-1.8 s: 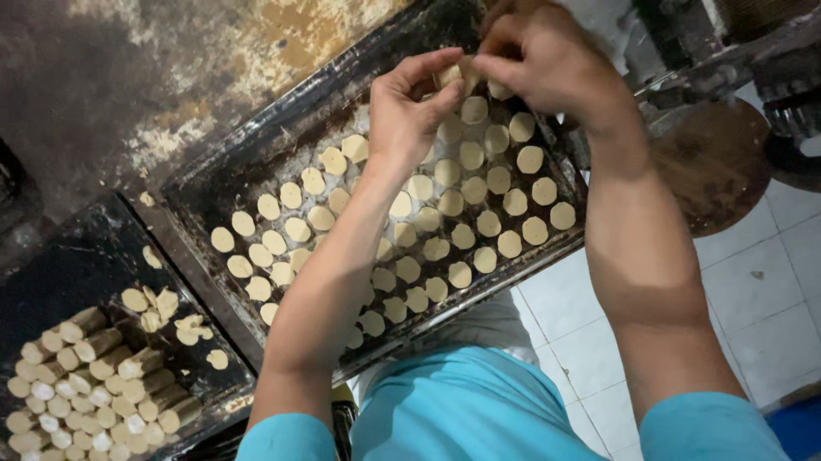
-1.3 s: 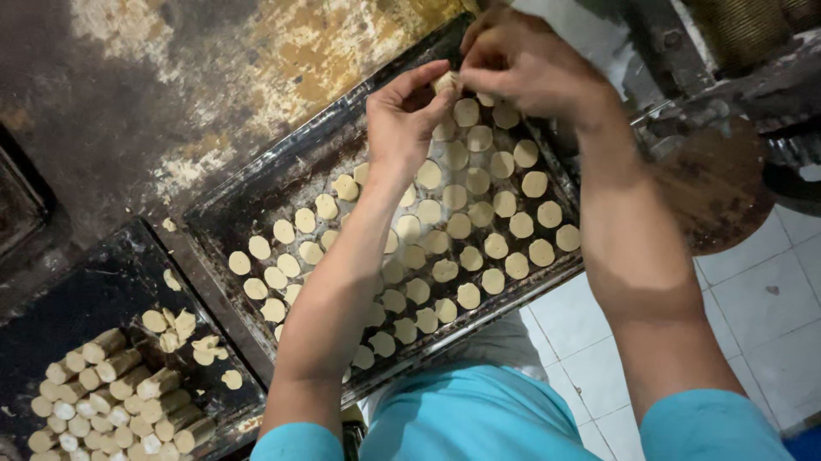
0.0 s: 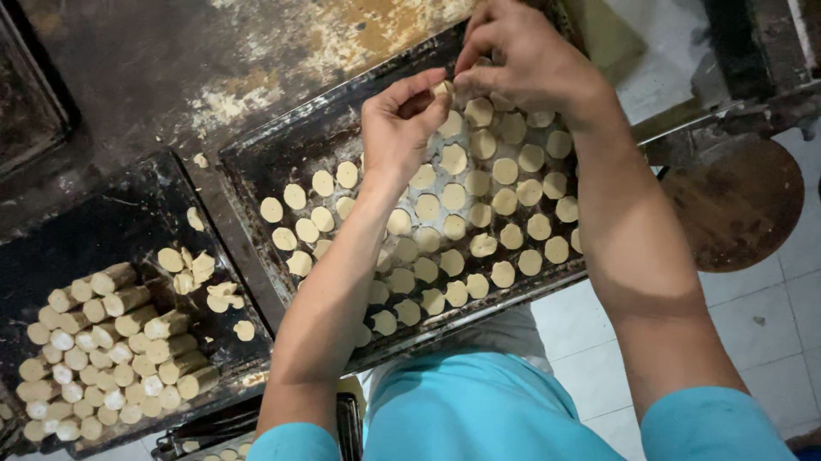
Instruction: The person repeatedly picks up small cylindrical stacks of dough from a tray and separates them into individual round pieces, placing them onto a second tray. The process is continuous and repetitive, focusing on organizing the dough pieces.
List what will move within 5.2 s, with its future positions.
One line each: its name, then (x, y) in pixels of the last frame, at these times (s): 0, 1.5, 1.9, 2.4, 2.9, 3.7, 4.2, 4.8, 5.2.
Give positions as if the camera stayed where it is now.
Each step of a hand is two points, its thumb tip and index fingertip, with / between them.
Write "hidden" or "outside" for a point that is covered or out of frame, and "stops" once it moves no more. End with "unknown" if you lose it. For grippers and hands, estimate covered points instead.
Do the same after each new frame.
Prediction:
short stack of dough slices: (441, 90) (361, 127) (341, 136) hidden hidden hidden hidden hidden hidden
cylindrical stack of dough slices: (113, 277) (113, 277) (113, 277) (113, 277) (145, 219) (264, 186) (248, 195) (235, 208) (219, 212)
left hand: (445, 98)/(443, 73) (368, 137)/(354, 127) (342, 150)/(341, 154) (224, 188)/(212, 167) (169, 227)/(149, 204) (286, 187)/(276, 163) (270, 195)/(258, 167) (254, 204)/(241, 180) (237, 209)/(225, 188)
right hand: (460, 92)/(465, 76) (376, 130)/(381, 115) (356, 136)/(360, 121) (367, 125)/(373, 107) (326, 141)/(325, 131) (284, 185)/(286, 176) (298, 171)/(302, 159) (272, 180)/(282, 167) (252, 193)/(255, 180)

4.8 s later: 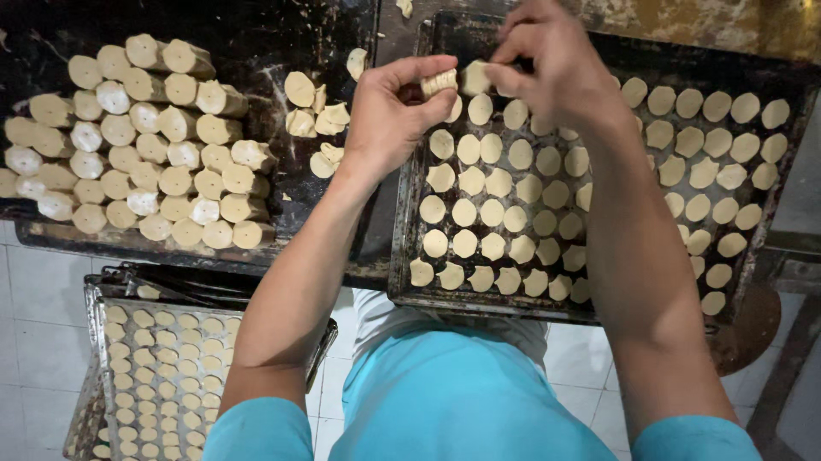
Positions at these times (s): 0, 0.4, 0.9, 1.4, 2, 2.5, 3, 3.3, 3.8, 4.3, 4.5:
cylindrical stack of dough slices: (439, 83) (419, 76) (423, 49) (456, 38) (499, 42) (543, 44) (583, 50) (606, 53) (643, 58) (681, 59) (699, 63)
left hand: (454, 92)/(454, 58) (432, 86)/(431, 55) (437, 65)/(439, 32) (463, 50)/(468, 15) (502, 60)/(508, 28) (541, 60)/(548, 33) (579, 70)/(588, 39) (599, 69)/(611, 38) (635, 73)/(653, 37) (663, 73)/(657, 52) (678, 78)/(666, 74)
right hand: (480, 79)/(496, 72) (452, 79)/(460, 67) (453, 64)/(460, 60) (489, 46)/(498, 42) (526, 56)/(535, 56) (560, 58)/(569, 55) (601, 61)/(610, 59) (627, 62)/(633, 51) (659, 64)/(660, 64) (687, 67)/(692, 68) (695, 72)/(705, 65)

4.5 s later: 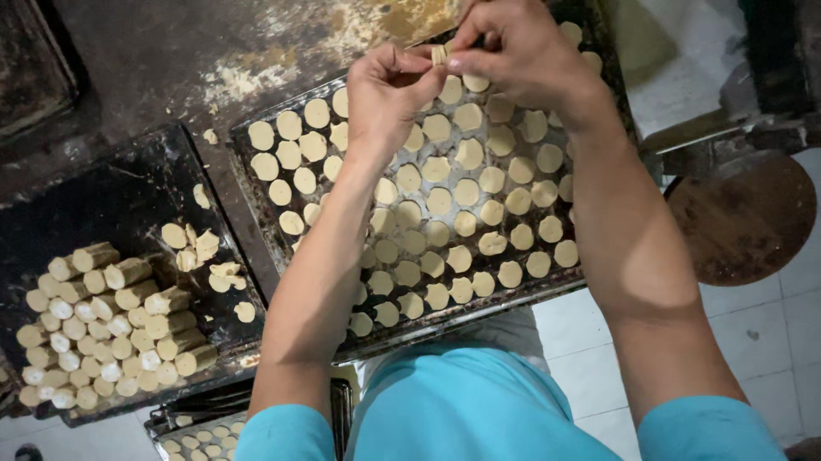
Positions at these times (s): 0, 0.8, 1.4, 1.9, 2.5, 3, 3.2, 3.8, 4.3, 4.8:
dark baking tray with dough rounds: (440, 182) (440, 182) (440, 182) (440, 182) (464, 156) (261, 360) outside outside stops
cylindrical stack of dough slices: (439, 55) (482, 37) (509, 16) (546, 7) hidden hidden hidden hidden hidden hidden
long cylindrical stack of dough slices: (195, 360) (195, 360) (195, 360) (195, 360) (195, 360) (195, 360) (195, 360) (195, 360) (178, 369) (161, 378)
round dough slice: hidden hidden hidden hidden hidden hidden outside (234, 416) (327, 325) (327, 325)
left hand: (439, 72)/(428, 74) (480, 47)/(473, 52) (502, 19)/(503, 22) (541, 10)/(532, 11) (300, 275)/(301, 271) outside outside outside (227, 376)/(217, 351) (154, 412)/(168, 376)
right hand: (455, 57)/(464, 43) (502, 29)/(512, 24) (533, 11)/(538, 10) unknown

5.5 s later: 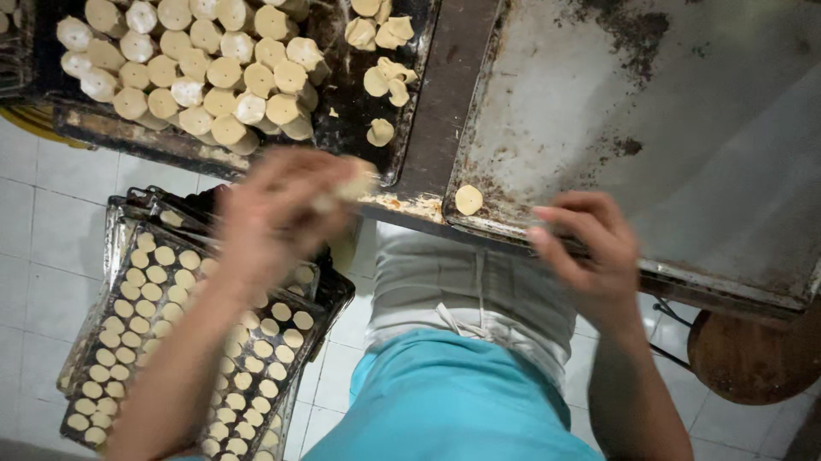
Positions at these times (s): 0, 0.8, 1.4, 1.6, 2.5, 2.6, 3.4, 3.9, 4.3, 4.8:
long cylindrical stack of dough slices: (344, 187) (428, 212) (464, 217) (472, 220) (527, 232) (531, 232) (586, 240) (617, 247) (655, 252) (675, 255)
round dough slice: hidden (483, 214) (498, 204) stops
left hand: (349, 205)/(359, 174) (453, 229)/(456, 198) (487, 235)/(491, 201) (498, 239)/(501, 208) (554, 249)/(561, 220) (561, 251)/(569, 223) (613, 262)/(633, 234) (647, 269)/(662, 245) (686, 274)/(707, 249) (708, 279)/(723, 256)
right hand: (530, 238)/(539, 216) (504, 227)/(504, 219) (508, 229)/(516, 212) (517, 235)/(518, 224) (577, 246)/(587, 234) (586, 247)/(593, 236) (643, 254)/(654, 254) (673, 266)/(681, 265) (710, 269)/(721, 268) (744, 275)/(753, 275)

